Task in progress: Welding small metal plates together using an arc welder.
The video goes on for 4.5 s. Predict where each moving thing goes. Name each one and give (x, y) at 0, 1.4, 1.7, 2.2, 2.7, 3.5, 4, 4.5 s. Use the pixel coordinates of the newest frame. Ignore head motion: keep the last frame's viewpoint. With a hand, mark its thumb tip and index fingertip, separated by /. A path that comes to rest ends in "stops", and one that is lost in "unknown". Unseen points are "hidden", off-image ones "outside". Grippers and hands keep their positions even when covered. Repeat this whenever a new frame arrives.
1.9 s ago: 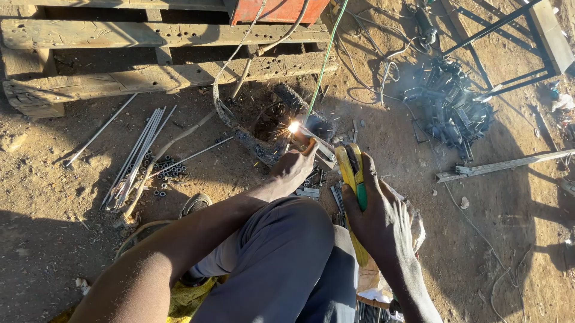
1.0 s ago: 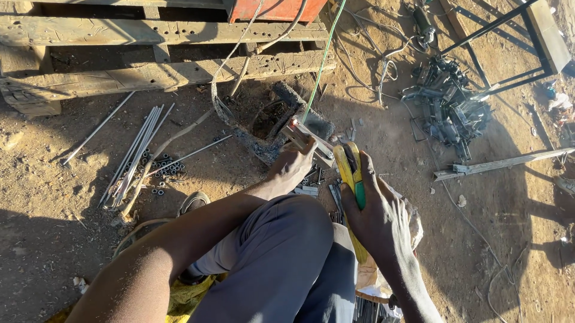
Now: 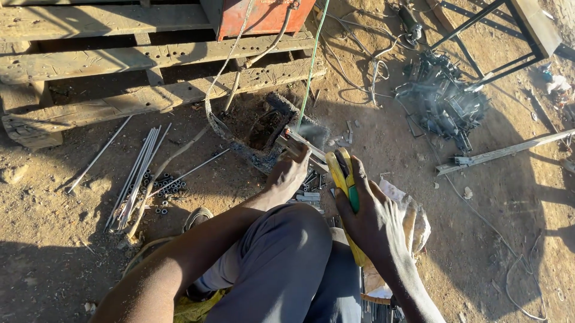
yellow and green electrode holder: (345, 187) (360, 272) (354, 243) stops
metal bracket assembly with two holes: (304, 149) (304, 149) (308, 161) (305, 160) (298, 160) stops
small flat metal strip: hidden hidden hidden hidden hidden (339, 204) (342, 156) (330, 159)
small steel bolt: hidden hidden hidden hidden hidden (298, 217) (296, 139) (285, 145)
left hand: (298, 170)/(302, 156) (276, 170)/(273, 167) (287, 162)/(287, 156) (276, 163)/(276, 171) (279, 216)/(279, 221) (305, 205)/(303, 210) (309, 133)/(309, 124) (289, 150)/(302, 121)
right hand: (337, 194)/(354, 159) (375, 249)/(391, 251) (330, 186)/(334, 182) (340, 184)/(335, 187) (316, 201)/(338, 197) (346, 214)/(347, 206) (349, 164)/(350, 157) (329, 179)/(338, 152)

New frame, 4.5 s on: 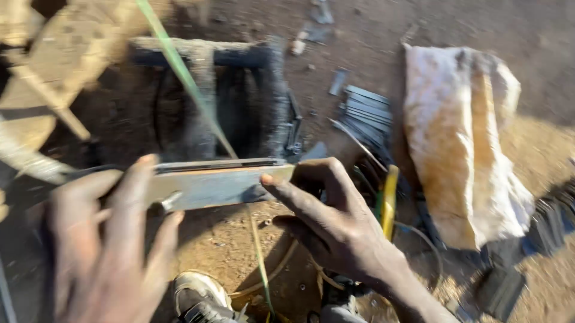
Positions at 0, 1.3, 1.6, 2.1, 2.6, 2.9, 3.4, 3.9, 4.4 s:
yellow and green electrode holder: (388, 206) (388, 206) (388, 206) (388, 206) (388, 206) (388, 206) (400, 227) (371, 225) (362, 211)
small flat metal strip: (258, 192) (177, 193) (190, 186) (205, 180) (211, 178) (220, 184) (232, 177) (235, 177) hidden
small steel bolt: (168, 202) hidden hidden hidden (194, 175) (194, 175) (194, 175) (194, 175) hidden
left hand: (173, 227)/(148, 163) (163, 189)/(136, 157) (168, 192)/(157, 179) (168, 185)/(163, 172) (224, 229)/(223, 227) (222, 234)/(225, 202) (227, 230)/(239, 212) (218, 225)/(230, 218) (203, 194)/(214, 187)
right hand: (278, 225)/(264, 178) (201, 194)/(196, 187) (218, 204)/(208, 171) (232, 197)/(235, 170) (235, 190)/(239, 165) (364, 169)/(385, 145) (410, 201)/(399, 198) (368, 210)/(395, 180) (359, 201)/(372, 175)

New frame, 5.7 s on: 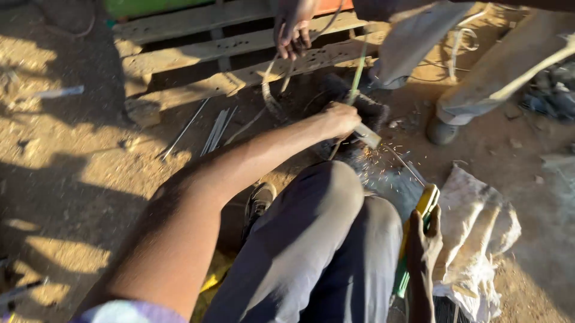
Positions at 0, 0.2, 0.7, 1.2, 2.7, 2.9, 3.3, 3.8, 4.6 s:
yellow and green electrode holder: (469, 264) (486, 274) (475, 236) (468, 218) (457, 204) (451, 202) (448, 198) (441, 190) (430, 184)
left hand: (348, 123)/(345, 125) (330, 131)/(328, 136) (327, 138)/(332, 137) (327, 137)/(330, 136) (326, 127)/(330, 132) (325, 127)/(329, 132) (328, 131)/(332, 133) (328, 132)/(326, 136) (327, 132)/(329, 132)

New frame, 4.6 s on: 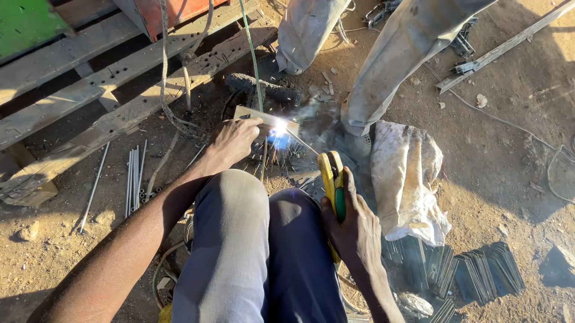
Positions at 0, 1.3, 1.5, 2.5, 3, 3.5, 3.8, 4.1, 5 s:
yellow and green electrode holder: (333, 190) (328, 171) (304, 162) (294, 156) (298, 158) (294, 165) (290, 162) (301, 154) (299, 158)
left hand: (246, 134)/(249, 133) (257, 144)/(256, 145) (255, 148)/(251, 151) (254, 162)/(256, 163) (189, 236)/(193, 234) (183, 257)/(188, 253) (187, 258)/(190, 254) (186, 258)/(191, 254) (186, 253)/(191, 249)
right hand: (324, 204)/(351, 167) (319, 184)/(344, 147) (298, 177)/(315, 132) (292, 173)/(300, 128) (297, 176)/(305, 129) (290, 184)/(299, 136) (288, 180)/(296, 134) (297, 172)/(307, 126) (294, 175)/(305, 130)

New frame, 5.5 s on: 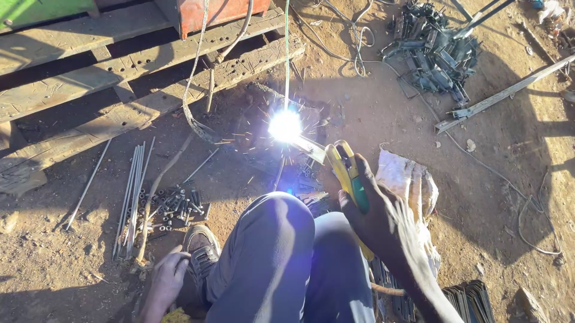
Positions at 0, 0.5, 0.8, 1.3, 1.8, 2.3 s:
left hand: (183, 264)/(187, 262) (182, 267)/(186, 263) (185, 267)/(187, 261) (182, 270)/(185, 266) (180, 271)/(183, 266) (177, 275)/(180, 272)

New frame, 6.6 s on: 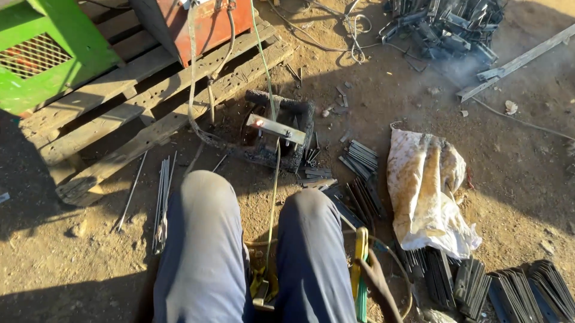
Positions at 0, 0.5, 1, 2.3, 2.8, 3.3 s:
yellow and green electrode holder: (360, 274) (361, 261) stops
flat steel plate with holes: hidden hidden hidden hidden (369, 216) (362, 190)
left hand: (152, 306)/(159, 290) (262, 161)/(254, 151) (262, 154)/(268, 162) unknown
right hand: (355, 260)/(362, 245) (297, 184)/(305, 162) (286, 150)/(281, 160) (476, 28)/(457, 48) (368, 228)/(368, 229) (367, 183)/(363, 179)

